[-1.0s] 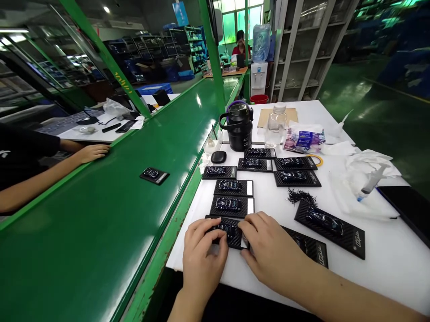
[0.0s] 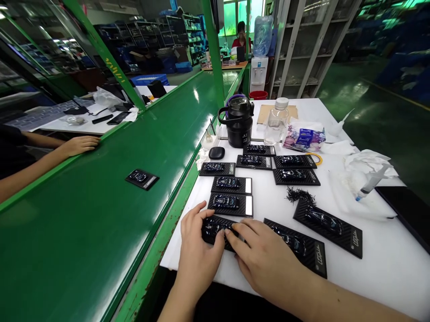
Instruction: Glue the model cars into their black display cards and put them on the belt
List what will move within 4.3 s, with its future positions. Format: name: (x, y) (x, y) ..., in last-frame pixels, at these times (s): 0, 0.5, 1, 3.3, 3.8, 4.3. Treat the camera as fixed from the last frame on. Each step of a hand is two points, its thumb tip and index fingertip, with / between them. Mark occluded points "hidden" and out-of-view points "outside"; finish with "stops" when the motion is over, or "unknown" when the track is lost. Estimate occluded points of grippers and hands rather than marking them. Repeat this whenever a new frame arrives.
black display card with model car: (220, 231) (220, 229) (220, 228) outside outside hidden
black display card with model car: (142, 179) (142, 179) (142, 179) (142, 179) (206, 212) (257, 237)
glue syringe with blue tip: (373, 182) (373, 182) (373, 182) hidden (389, 164) hidden
left hand: (216, 228)/(214, 214) (217, 228)/(211, 211) (217, 227)/(212, 210) (50, 266)/(63, 224) unknown

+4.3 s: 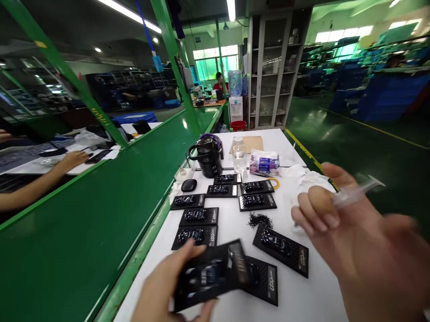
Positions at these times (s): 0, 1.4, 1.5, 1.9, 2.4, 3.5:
black display card with model car: (210, 274) (236, 280) (235, 281) (234, 281) (206, 278) (184, 265)
glue syringe with blue tip: (344, 199) (298, 259) (298, 259) (298, 258) (292, 233) hidden
left hand: (199, 285)/(187, 244) (228, 295)/(217, 243) (229, 295)/(218, 243) (230, 295)/(219, 243) (195, 288)/(193, 251) (174, 277)/(181, 242)
right hand: (401, 218)/(335, 180) (329, 241)/(306, 282) (330, 242)/(305, 281) (330, 245)/(305, 286) (280, 233)/(282, 247) (286, 198)/(283, 199)

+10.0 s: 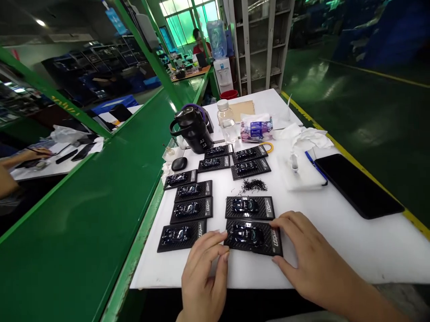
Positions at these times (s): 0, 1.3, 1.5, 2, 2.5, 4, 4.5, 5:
glue syringe with blue tip: (294, 164) (290, 161) (322, 183) (301, 222) (302, 226) (329, 170) (312, 167) (295, 164)
left hand: (220, 253)/(229, 251) (248, 277)/(256, 283) (252, 278)/(258, 284) (254, 279)/(261, 279) (252, 281)/(260, 280) (248, 277)/(255, 270) unknown
right hand: (283, 252)/(271, 229) (287, 160)/(283, 155) (319, 185)/(308, 159) (302, 199)/(295, 237) (295, 204)/(291, 238) (300, 174)/(301, 177) unknown

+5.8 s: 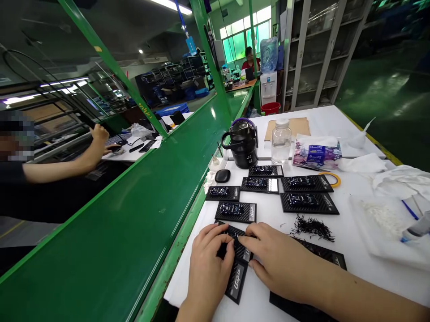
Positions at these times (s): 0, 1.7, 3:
left hand: (227, 240)/(233, 242) (230, 248)/(225, 229) (229, 247)/(222, 230)

